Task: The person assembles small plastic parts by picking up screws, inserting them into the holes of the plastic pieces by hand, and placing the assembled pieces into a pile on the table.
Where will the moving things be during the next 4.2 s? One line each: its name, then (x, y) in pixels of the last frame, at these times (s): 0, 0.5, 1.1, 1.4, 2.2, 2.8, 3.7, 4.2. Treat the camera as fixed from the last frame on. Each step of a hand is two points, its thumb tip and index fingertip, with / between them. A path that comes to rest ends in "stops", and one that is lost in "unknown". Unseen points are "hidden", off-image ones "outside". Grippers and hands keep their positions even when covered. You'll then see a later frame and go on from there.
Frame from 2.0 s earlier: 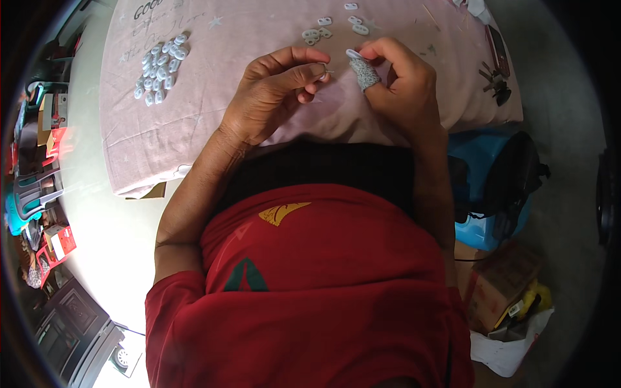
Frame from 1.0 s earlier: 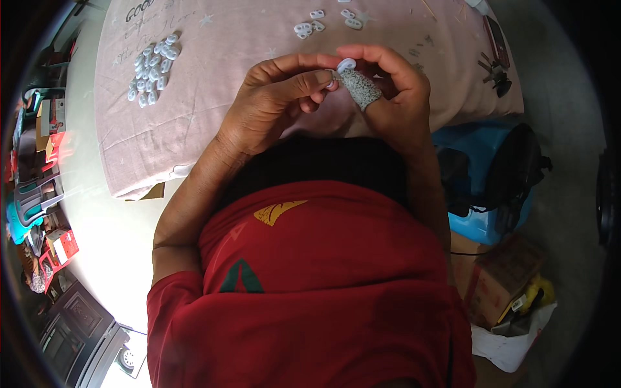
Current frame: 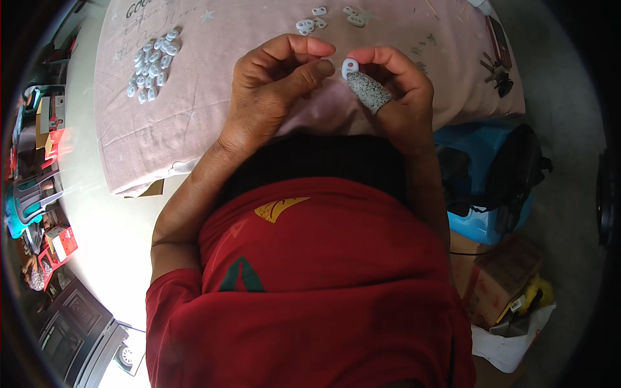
white oval plastic cover piece: (349, 68) (344, 69) (337, 71) (338, 69) (349, 76) (352, 76) (349, 82) (350, 82)
white plastic base piece with screws: (329, 63) (331, 71) (329, 73) (333, 73) (342, 79) (344, 81) stops
left hand: (323, 67)/(330, 49) (320, 70)/(329, 54) (321, 72)/(328, 62) (325, 66)/(330, 60) (338, 64)/(340, 68) (339, 64)/(345, 72) (338, 75)/(343, 81) (339, 76)/(344, 81)
right hand: (355, 80)/(351, 57) (350, 83)/(346, 58) (350, 85)/(339, 62) (351, 87)/(341, 60) (344, 89)/(348, 57) (351, 87)/(350, 52) (352, 94)/(347, 56) (355, 88)/(354, 65)

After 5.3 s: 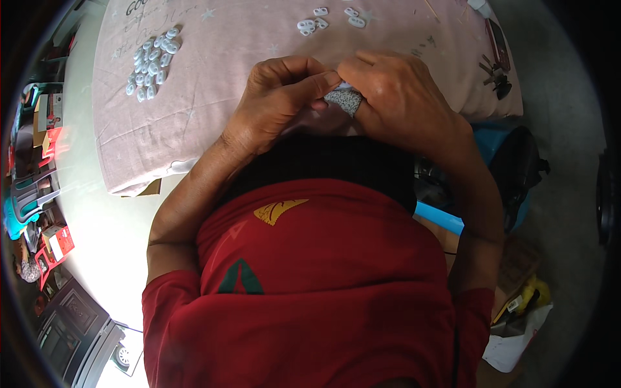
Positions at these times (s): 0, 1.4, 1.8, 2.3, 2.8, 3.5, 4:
white oval plastic cover piece: (343, 85) hidden (186, 32) stops
white plastic base piece with screws: (340, 87) hidden (186, 33) stops
white oval plastic base piece: hidden hidden hidden (330, 44) (330, 44) (329, 12) (341, 26)
left hand: (337, 79)/(338, 84) (175, 33)/(171, 23) (309, 32)/(310, 20) (331, 23)/(328, 15) (320, 20)/(322, 11) (326, 9)/(326, 8) (339, 22)/(340, 25)
right hand: (336, 97)/(358, 82) (430, 54)/(425, 38) (429, 59)/(422, 44) (444, 80)/(435, 58) (427, 74)/(416, 53) (441, 81)/(436, 58) (368, 49)/(358, 21)

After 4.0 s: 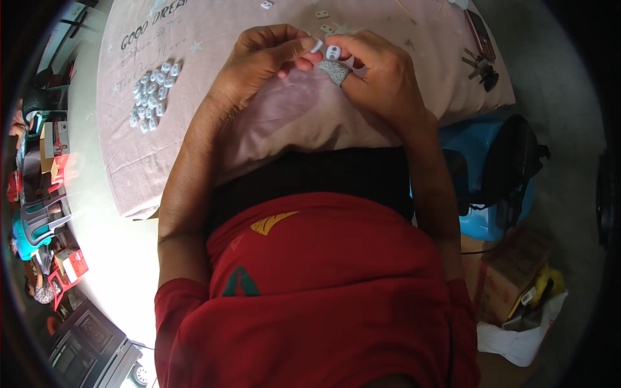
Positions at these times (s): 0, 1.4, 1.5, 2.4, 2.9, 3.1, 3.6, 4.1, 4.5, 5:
white oval plastic base piece: (316, 46) (334, 56) (334, 56) (327, 72) (321, 65) (321, 62) (327, 66) (346, 84) (353, 90) (349, 87)
white oval plastic cover piece: (333, 52) hidden hidden (299, 38) stops
left hand: (312, 43)/(316, 45) (328, 67)/(333, 53) (328, 67)/(334, 53) (325, 74)/(329, 73) (318, 69)/(326, 64) (320, 68)/(329, 63) (326, 73)/(333, 66) (341, 89)/(349, 76) (345, 98)/(356, 84) (341, 92)/(348, 80)
right hand: (343, 65)/(330, 39) (357, 78)/(344, 57) (355, 79)/(345, 58) (429, 77)/(416, 53) (410, 55)/(404, 43) (403, 51)/(399, 39) (405, 63)/(395, 44) (368, 99)/(364, 85) (373, 109)/(370, 92) (371, 107)/(367, 91)

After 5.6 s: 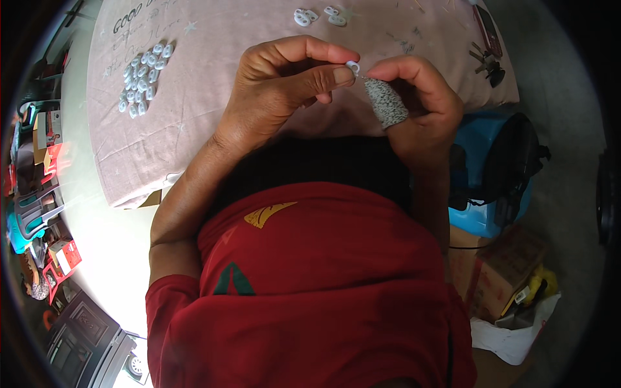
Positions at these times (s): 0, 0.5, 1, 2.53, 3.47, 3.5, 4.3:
white oval plastic base piece: (352, 69) (352, 71) (348, 74) (331, 71) (326, 63) (327, 65) (322, 70)
small metal screw: (362, 77) (357, 78) (352, 79) (337, 75) (336, 65) (337, 67) (326, 70)
left hand: (345, 76)/(351, 62) (346, 78)/(352, 64) (337, 77)/(347, 66) (321, 70)/(330, 64) (317, 64)/(325, 57) (318, 64)/(326, 58) (317, 71)/(324, 67)
right hand: (371, 93)/(371, 75) (370, 93)/(368, 75) (362, 94)/(362, 75) (351, 87)/(349, 74) (350, 84)/(345, 69) (351, 82)/(347, 67) (344, 83)/(340, 69)

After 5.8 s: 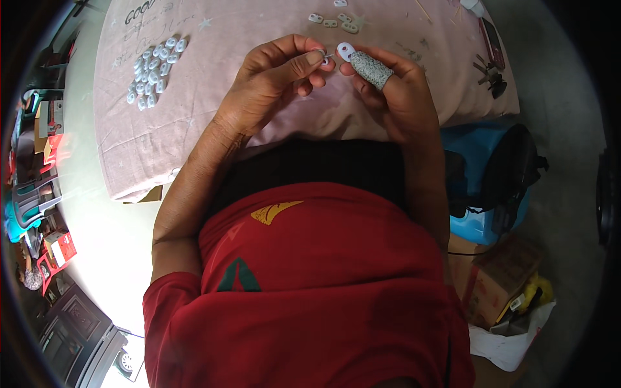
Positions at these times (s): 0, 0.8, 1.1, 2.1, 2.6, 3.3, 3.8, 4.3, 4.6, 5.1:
white oval plastic base piece: (323, 56) (325, 56) (327, 60) (330, 65) (329, 66) (335, 68) (333, 70) (331, 65) (335, 67) (338, 77)
white oval plastic cover piece: (346, 51) (350, 59) (348, 60) (348, 66) (346, 67) (345, 67) (340, 67) (338, 62) (343, 63) (344, 74)
left hand: (316, 54)/(325, 52) (312, 52)/(326, 48) (317, 57)/(329, 54) (324, 67)/(329, 58) (323, 66)/(328, 57) (322, 63)/(331, 58) (322, 66)/(330, 66) (321, 61)/(330, 61) (327, 59)/(335, 62) (333, 65)/(338, 70)
right hand: (362, 67)/(345, 48) (364, 76)/(354, 45) (355, 76)/(352, 46) (354, 79)/(352, 58) (352, 80)/(350, 59) (358, 80)/(349, 58) (352, 82)/(346, 58) (346, 81)/(342, 54) (338, 81)/(343, 53) (341, 88)/(343, 56)

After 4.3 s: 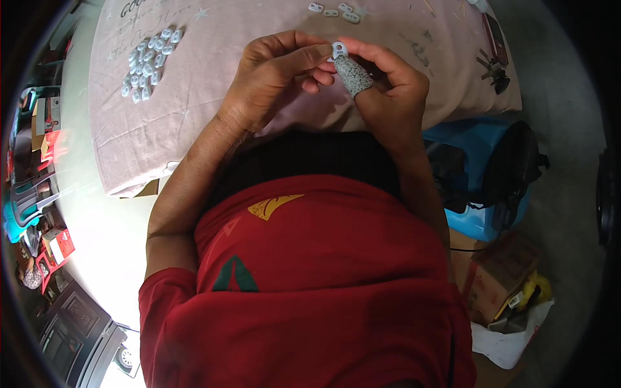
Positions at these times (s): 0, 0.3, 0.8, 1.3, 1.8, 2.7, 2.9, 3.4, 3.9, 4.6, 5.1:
white oval plastic base piece: (332, 54) (336, 56) (339, 67) (338, 74) (341, 73) (342, 76) (341, 77) (341, 75) (292, 28) hidden hidden
white oval plastic cover piece: (340, 50) (344, 52) (346, 63) (344, 71) (346, 69) (345, 73) (345, 75) (343, 74) (293, 27) hidden hidden
left hand: (322, 50)/(330, 50) (327, 48)/(335, 51) (334, 54)/(340, 59) (333, 62)/(334, 70) (339, 66)/(340, 72) (336, 65)/(338, 72) (337, 70)/(337, 75) (334, 73)/(335, 71) (268, 32)/(278, 31) (290, 4)/outside (331, 14)/(338, 10)
right hand: (347, 71)/(343, 43) (339, 71)/(345, 42) (342, 77)/(345, 44) (348, 82)/(341, 52) (347, 81)/(346, 46) (338, 78)/(364, 68) (342, 81)/(360, 69) (358, 75)/(355, 67) (410, 229)/(404, 201) unknown

